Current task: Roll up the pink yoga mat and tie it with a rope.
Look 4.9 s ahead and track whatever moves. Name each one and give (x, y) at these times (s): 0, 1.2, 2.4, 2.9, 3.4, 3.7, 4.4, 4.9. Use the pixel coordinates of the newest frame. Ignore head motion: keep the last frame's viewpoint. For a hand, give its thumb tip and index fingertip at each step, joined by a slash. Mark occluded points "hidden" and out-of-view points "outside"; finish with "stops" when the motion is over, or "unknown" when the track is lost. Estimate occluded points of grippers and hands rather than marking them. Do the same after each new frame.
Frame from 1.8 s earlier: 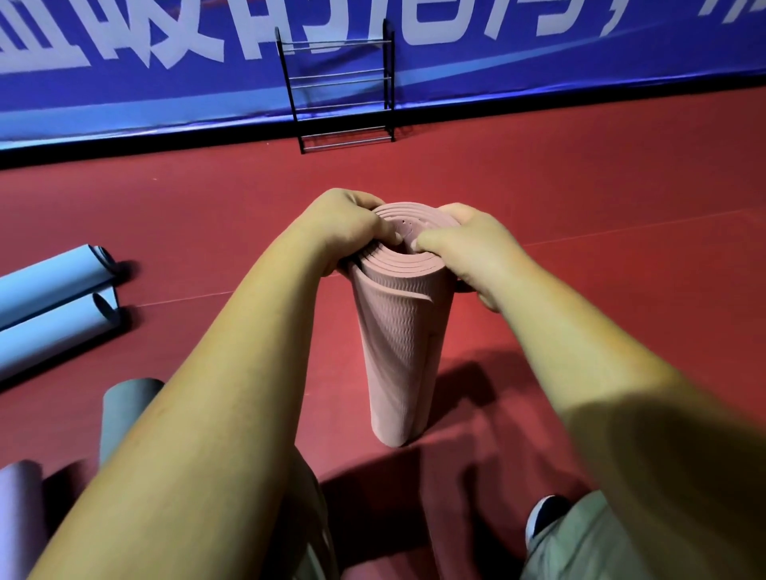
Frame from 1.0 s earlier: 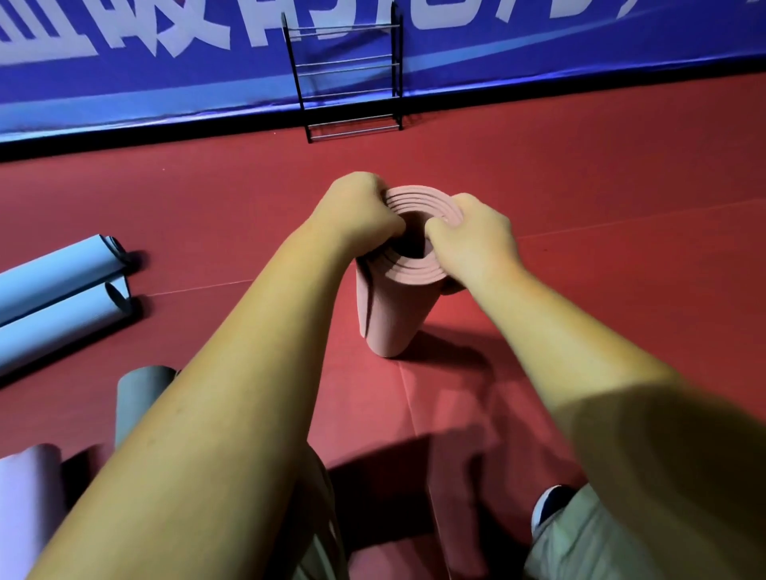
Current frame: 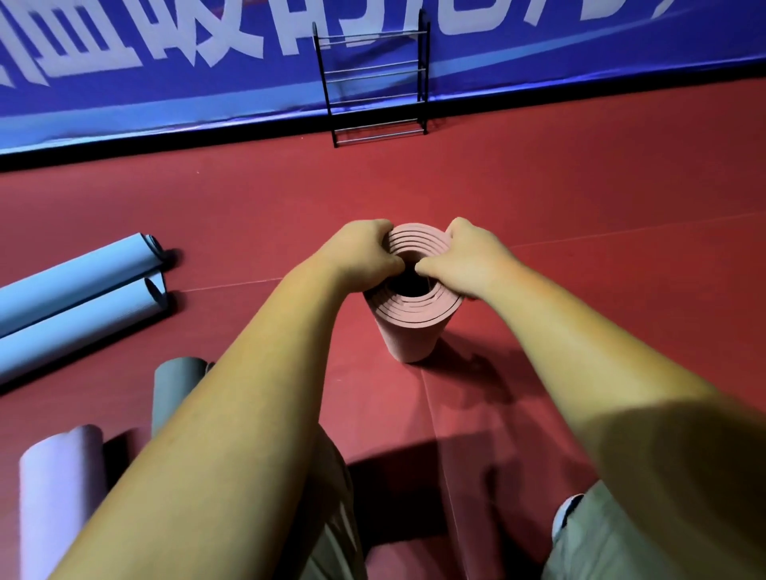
pink yoga mat: (413, 299) (42, 568) outside (126, 568) (76, 504) (168, 380) (329, 338) (326, 324)
black rope loop: hidden outside hidden outside outside outside (272, 243) (275, 221)
left hand: (397, 263)/(389, 252) outside unknown
right hand: (423, 264)/(441, 247) outside outside outside outside (119, 340)/(130, 333) (331, 247)/(333, 220) (332, 227)/(331, 230)

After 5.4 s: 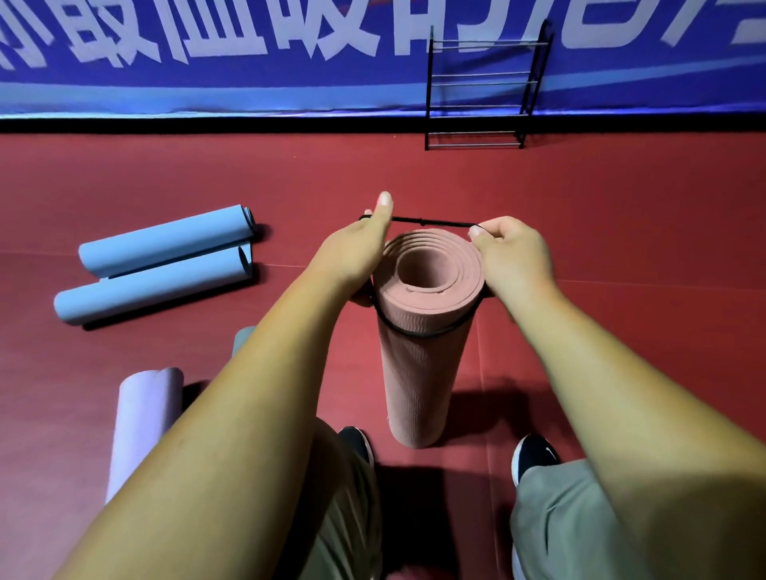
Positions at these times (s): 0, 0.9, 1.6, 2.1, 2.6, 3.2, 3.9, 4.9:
pink yoga mat: (423, 335) (413, 315) (412, 307) (411, 302) (403, 301) (411, 326) (416, 326) (202, 278)
black rope loop: (425, 275) (414, 361) (413, 340) (412, 367) (409, 380) (410, 409) (165, 406) (165, 406)
left hand: (388, 193)/(379, 239) (382, 343)/(390, 344) (385, 348)/(395, 333) (377, 365)/(378, 330) (369, 374)/(380, 359) (370, 357)/(379, 363) (371, 275)/(381, 298) (81, 356)/(99, 322)
right hand: (477, 230)/(472, 237) (452, 325)/(446, 327) (443, 338)/(441, 324) (444, 362)/(438, 358) (444, 356)/(433, 333) (450, 355)/(445, 357) (454, 277)/(443, 292) (117, 315)/(126, 263)

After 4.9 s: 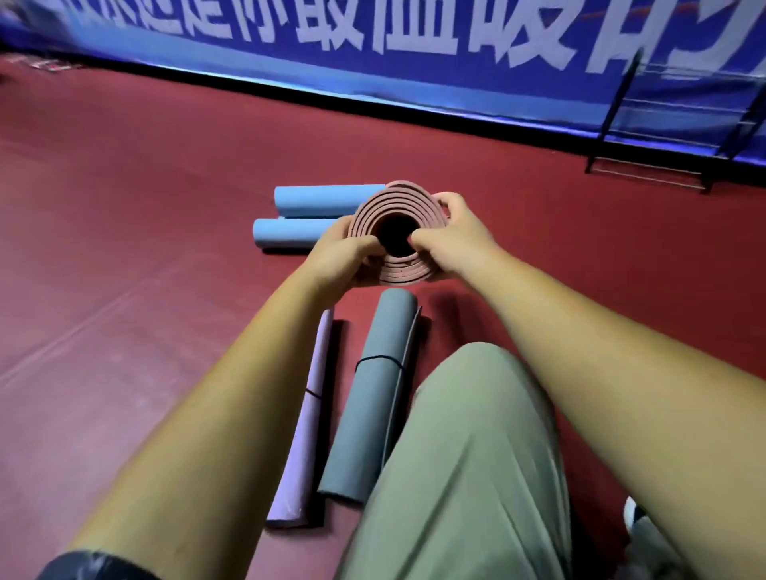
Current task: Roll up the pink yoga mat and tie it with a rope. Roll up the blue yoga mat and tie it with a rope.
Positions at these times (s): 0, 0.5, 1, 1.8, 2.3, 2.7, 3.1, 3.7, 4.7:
pink yoga mat: (399, 234) (342, 354) (337, 300) stops
blue yoga mat: (311, 216) (311, 216) (311, 216) (311, 216) (311, 216) (311, 216) (334, 218) (332, 224) (367, 242)
left hand: (382, 257)/(393, 238) (302, 418)/(293, 388) (319, 365)/(315, 356) (391, 261)/(390, 267) (391, 247)/(385, 245) (376, 246)/(371, 240) (373, 244)/(371, 232) (368, 249)/(364, 235) (379, 276)/(368, 248)

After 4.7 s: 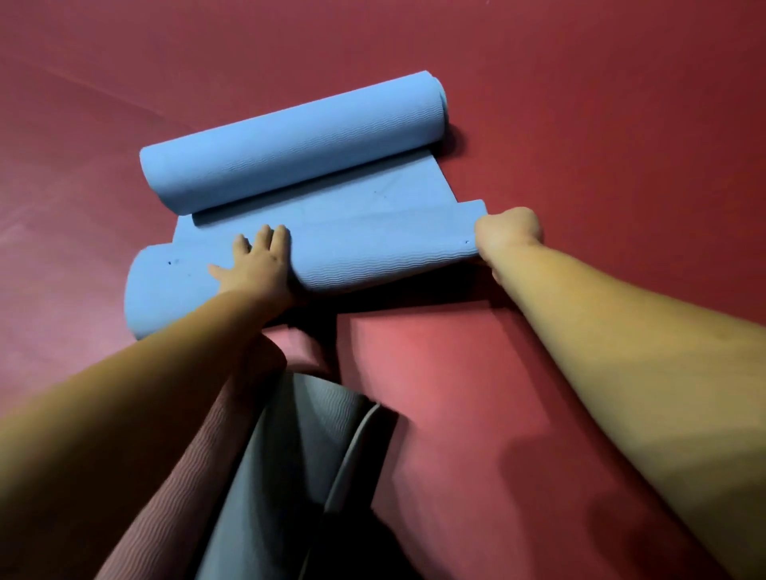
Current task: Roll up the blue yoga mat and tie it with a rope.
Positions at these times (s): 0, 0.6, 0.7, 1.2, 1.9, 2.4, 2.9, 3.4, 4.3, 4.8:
blue yoga mat: (305, 203) (536, 195) (582, 208) (631, 297) (681, 362) hidden hidden hidden hidden outside
left hand: (305, 301)/(280, 235) (532, 279)/(544, 233) (583, 310)/(587, 264) (689, 482)/(625, 423) outside unknown
right hand: (487, 227)/(490, 228) outside outside outside outside unknown

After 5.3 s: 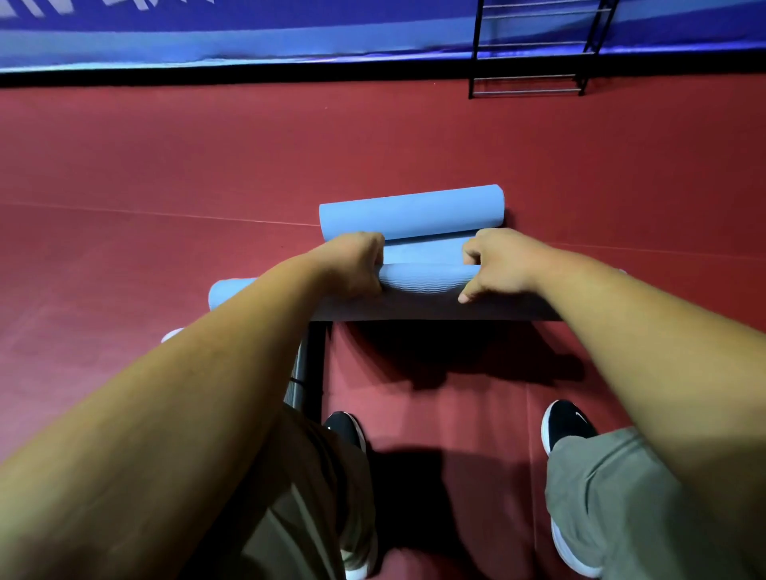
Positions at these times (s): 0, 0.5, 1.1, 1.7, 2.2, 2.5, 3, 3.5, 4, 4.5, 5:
left hand: (372, 289)/(370, 267) (381, 287)/(368, 274) (381, 309)/(366, 287) (379, 303)/(376, 278) (383, 306)/(382, 292) (385, 318)/(391, 290) (384, 306)/(387, 293) (395, 319)/(393, 279) (391, 312)/(386, 287) (391, 317)/(384, 297) (386, 298)/(384, 278)
right hand: (461, 306)/(481, 273) (458, 286)/(458, 269) (454, 323)/(450, 268) (451, 311)/(461, 276) (452, 323)/(454, 277) (458, 315)/(463, 278) (452, 307)/(445, 264) (457, 312)/(449, 293) (454, 310)/(461, 282) (445, 312)/(438, 280) (435, 309)/(435, 262)

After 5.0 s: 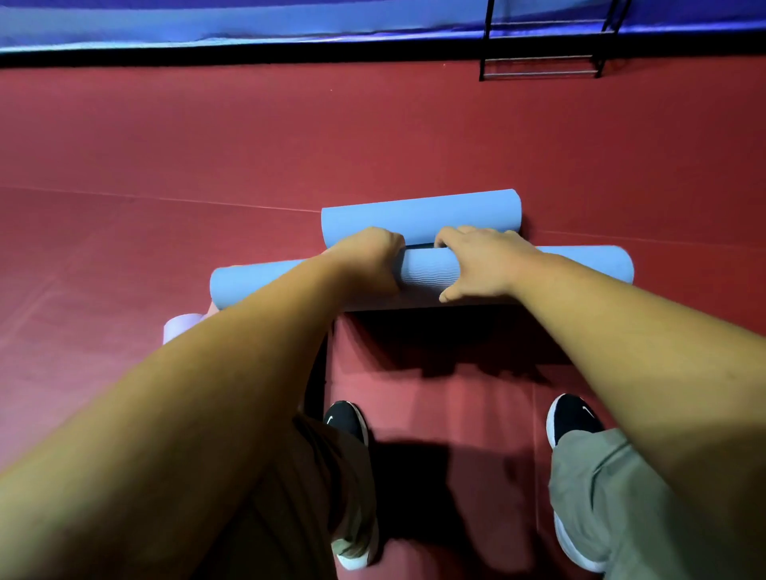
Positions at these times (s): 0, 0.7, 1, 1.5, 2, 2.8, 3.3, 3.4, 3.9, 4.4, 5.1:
blue yoga mat: (423, 256) (422, 258) (424, 260) (423, 260) (422, 261) (427, 260) (426, 264) (425, 267) stops
left hand: (391, 288)/(390, 267) (388, 293)/(385, 268) (387, 316)/(386, 262) (386, 295)/(385, 268) (392, 285)/(391, 255) (390, 283)/(392, 260) (393, 298)/(394, 257) (394, 295)/(394, 264) (389, 300)/(389, 256) (395, 308)/(397, 245) (391, 309)/(397, 249)
right hand: (442, 299)/(442, 251) (444, 307)/(441, 251) (447, 304)/(449, 270) (450, 300)/(445, 257) (446, 302)/(442, 258) (452, 305)/(452, 248) (446, 307)/(445, 262) (447, 313)/(445, 254) (448, 307)/(449, 268) (448, 299)/(458, 267) (441, 309)/(454, 263)

